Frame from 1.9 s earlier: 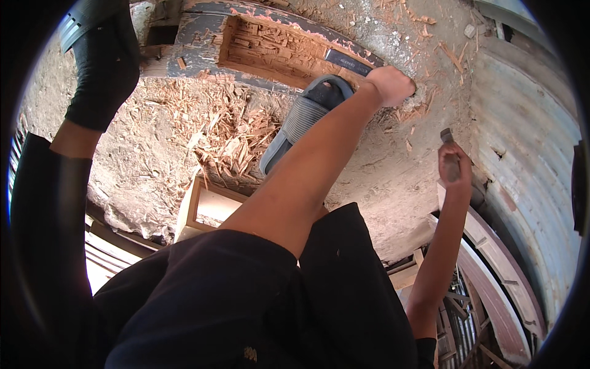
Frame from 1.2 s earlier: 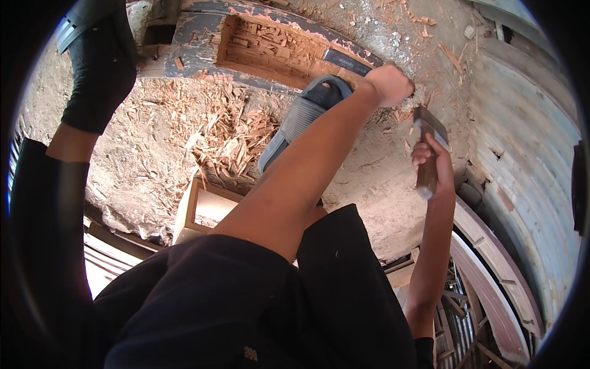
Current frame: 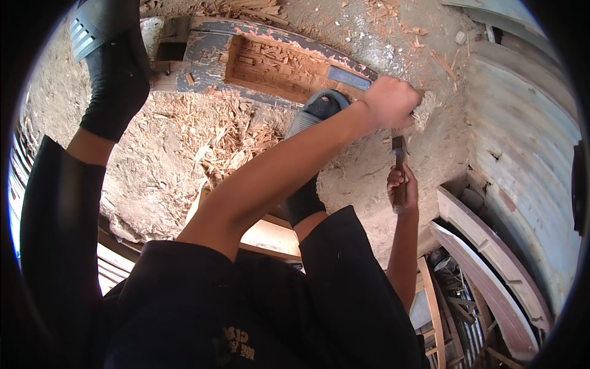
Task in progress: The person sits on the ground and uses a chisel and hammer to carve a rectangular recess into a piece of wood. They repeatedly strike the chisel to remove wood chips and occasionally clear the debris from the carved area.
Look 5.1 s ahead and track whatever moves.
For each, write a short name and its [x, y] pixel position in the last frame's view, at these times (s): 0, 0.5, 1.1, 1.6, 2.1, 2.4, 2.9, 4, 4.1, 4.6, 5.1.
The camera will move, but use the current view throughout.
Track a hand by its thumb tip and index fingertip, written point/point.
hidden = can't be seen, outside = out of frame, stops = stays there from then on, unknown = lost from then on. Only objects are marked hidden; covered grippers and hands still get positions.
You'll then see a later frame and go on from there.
chisel with frayed wooden handle: [363, 84] outside hidden [457, 95] [339, 69] [374, 85] hidden hidden hidden hidden hidden
hammer with wooden handle: [399, 171] [374, 164] [398, 196] [398, 196] [398, 196] [398, 196] hidden hidden hidden hidden hidden
left hand: [403, 110]/[401, 97] outside unknown
right hand: [406, 161]/[397, 165] [365, 158]/[358, 159] [377, 296]/[373, 282] outside unknown

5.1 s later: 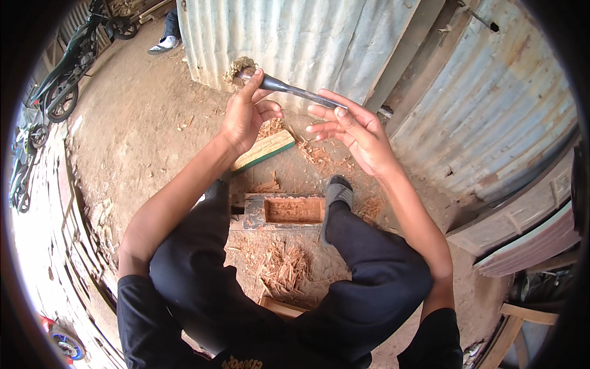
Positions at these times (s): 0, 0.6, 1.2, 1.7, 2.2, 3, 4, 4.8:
chisel with frayed wooden handle: [284, 88] [283, 92] [287, 89] [286, 88] [288, 88] [272, 113] [301, 104] [295, 131]
right hand: [339, 111]/[321, 94] [351, 101]/[317, 94] [357, 97]/[323, 90] [354, 96]/[321, 88] [354, 95]/[322, 90] [297, 146]/[280, 120] [316, 142]/[343, 64] [325, 106]/[321, 71]

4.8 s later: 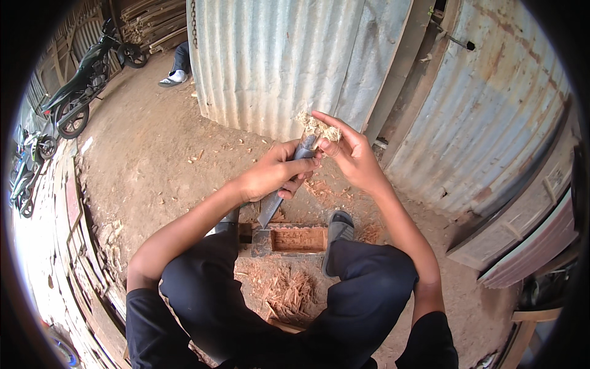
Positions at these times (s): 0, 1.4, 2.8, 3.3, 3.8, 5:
chisel with frayed wooden handle: [299, 161] [311, 155] [300, 142] [322, 148] [333, 140] [375, 178]
left hand: [317, 161]/[317, 162] [320, 141]/[316, 134] [303, 148]/[294, 146] [305, 169]/[295, 157] [299, 152]/[296, 152] [362, 177]/[353, 192]

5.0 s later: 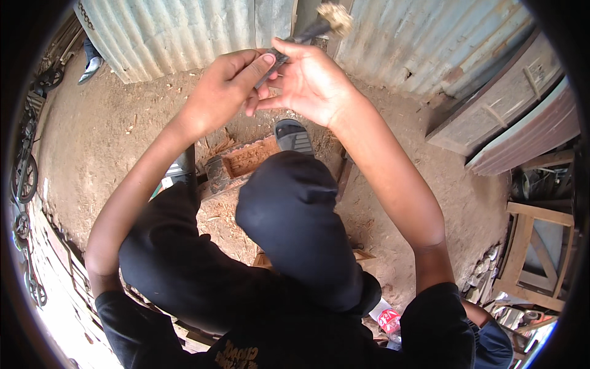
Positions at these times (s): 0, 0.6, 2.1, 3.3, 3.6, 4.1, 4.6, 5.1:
chisel with frayed wooden handle: [290, 48] [358, 132] [308, 118] [288, 136] [279, 125] [266, 70] [220, 84] [241, 89]
left hand: [267, 49]/[267, 76] [242, 119]/[240, 118] [257, 110]/[251, 113] [259, 109]/[255, 83] [272, 97]/[268, 68] [234, 32]/[237, 47] [193, 61]/[197, 60] [230, 113]/[224, 86]
right hand: [275, 38]/[261, 60] [354, 152]/[351, 153] [309, 135]/[310, 141] [299, 163]/[303, 170] [290, 161]/[295, 168] [290, 120]/[286, 138] [208, 99]/[215, 104] [235, 71]/[233, 80]

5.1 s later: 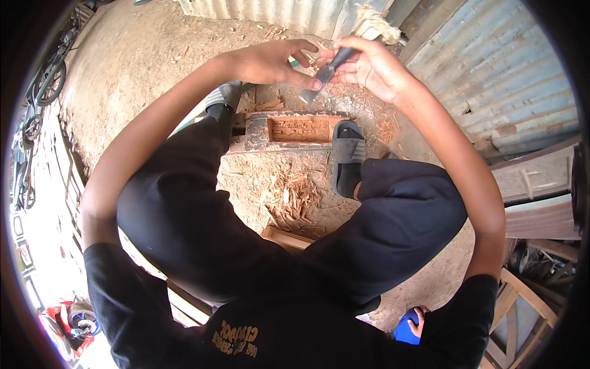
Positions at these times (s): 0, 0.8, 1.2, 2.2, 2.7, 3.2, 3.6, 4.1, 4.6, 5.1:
chisel with frayed wooden handle: [338, 59] [324, 104] [309, 126] [323, 126] [325, 133] [311, 134] [300, 130] [302, 133] [300, 128] [319, 131]
left hand: [318, 79]/[316, 49] [283, 89]/[290, 80] [253, 107]/[251, 96] [245, 104]/[245, 99] [244, 101]/[245, 96] [244, 99]/[244, 95] stops
right hand: [342, 40]/[332, 48] [335, 123]/[326, 108] [333, 132]/[314, 126] [332, 130]/[328, 127] [342, 139]/[327, 131] [328, 138]/[316, 130] [319, 136]/[304, 127] [321, 138]/[312, 129] [316, 136]/[308, 127] [334, 139]/[327, 128]

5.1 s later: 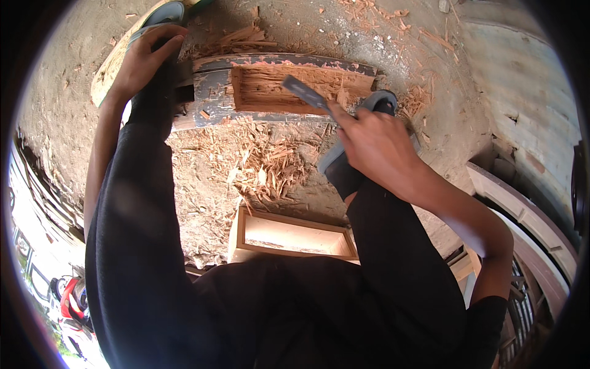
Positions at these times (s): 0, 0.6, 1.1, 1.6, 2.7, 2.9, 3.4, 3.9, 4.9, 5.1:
chisel with frayed wooden handle: [327, 108] [327, 111] [335, 109] [368, 123] [315, 53] [291, 42] [291, 49] [288, 48] [297, 47] [290, 50]
hammer with wooden handle: [407, 139] [407, 139] [407, 139] [407, 139] [407, 139] [407, 139] [398, 154] [412, 161] outside outside
left hand: [178, 39]/[182, 30] [178, 39]/[182, 30] [179, 38]/[183, 29] [177, 38]/[183, 29] [332, 49]/[325, 28] [313, 26]/[300, 22] [305, 39]/[286, 47] [300, 38]/[287, 42] [307, 43]/[295, 38] [302, 43]/[290, 38]
right hand: [350, 133]/[343, 105] [357, 130]/[344, 110] [371, 137]/[350, 107] [384, 146]/[377, 119] [380, 60]/[377, 56] [405, 158]/[409, 158] [375, 160]/[374, 160] [414, 144]/[411, 148] outside outside

